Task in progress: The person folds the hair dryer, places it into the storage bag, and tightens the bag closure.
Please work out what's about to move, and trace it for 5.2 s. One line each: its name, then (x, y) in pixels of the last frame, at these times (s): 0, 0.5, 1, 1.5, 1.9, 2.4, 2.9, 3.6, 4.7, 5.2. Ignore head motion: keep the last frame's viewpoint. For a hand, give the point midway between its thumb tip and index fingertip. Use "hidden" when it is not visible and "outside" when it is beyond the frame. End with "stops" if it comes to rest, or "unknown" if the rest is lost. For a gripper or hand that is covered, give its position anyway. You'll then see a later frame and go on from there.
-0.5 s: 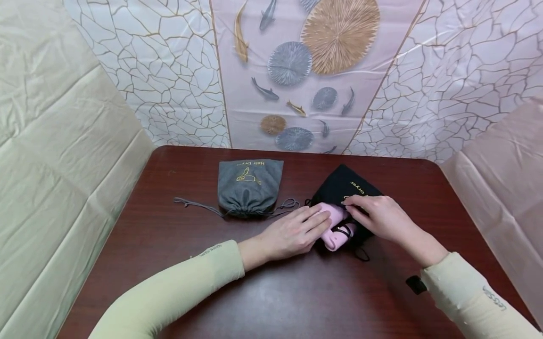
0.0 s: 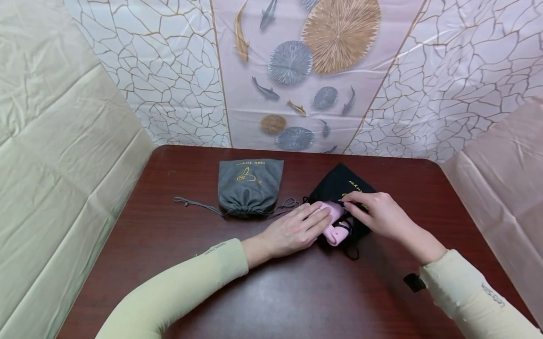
left hand: (329, 222) (329, 224) (327, 230) (318, 221) (320, 225) (328, 218) (330, 217) (326, 204) (318, 206) (313, 206)
right hand: (349, 204) (346, 207) (344, 208) (344, 207) (345, 208) (345, 206) (345, 207) (344, 207) (348, 217) (364, 245)

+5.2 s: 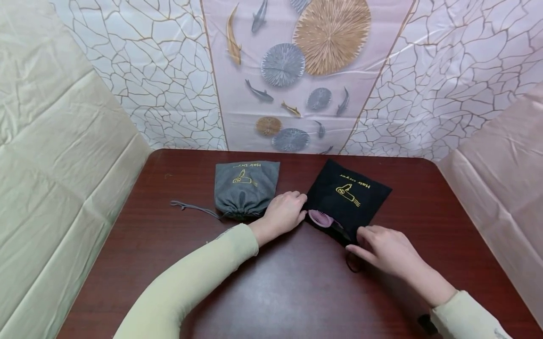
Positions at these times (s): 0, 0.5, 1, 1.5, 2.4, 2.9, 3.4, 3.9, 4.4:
pink hair dryer: (322, 218) (322, 218) (322, 218) (322, 218) (321, 219) (332, 210) (333, 207) hidden hidden
left hand: (309, 207) (305, 208) (303, 211) (299, 212) (298, 209) (305, 199) (290, 194) (268, 196) (275, 199)
right hand: (360, 245) (356, 246) (357, 245) (363, 248) (366, 244) (386, 222) (408, 217) (426, 216) (423, 185)

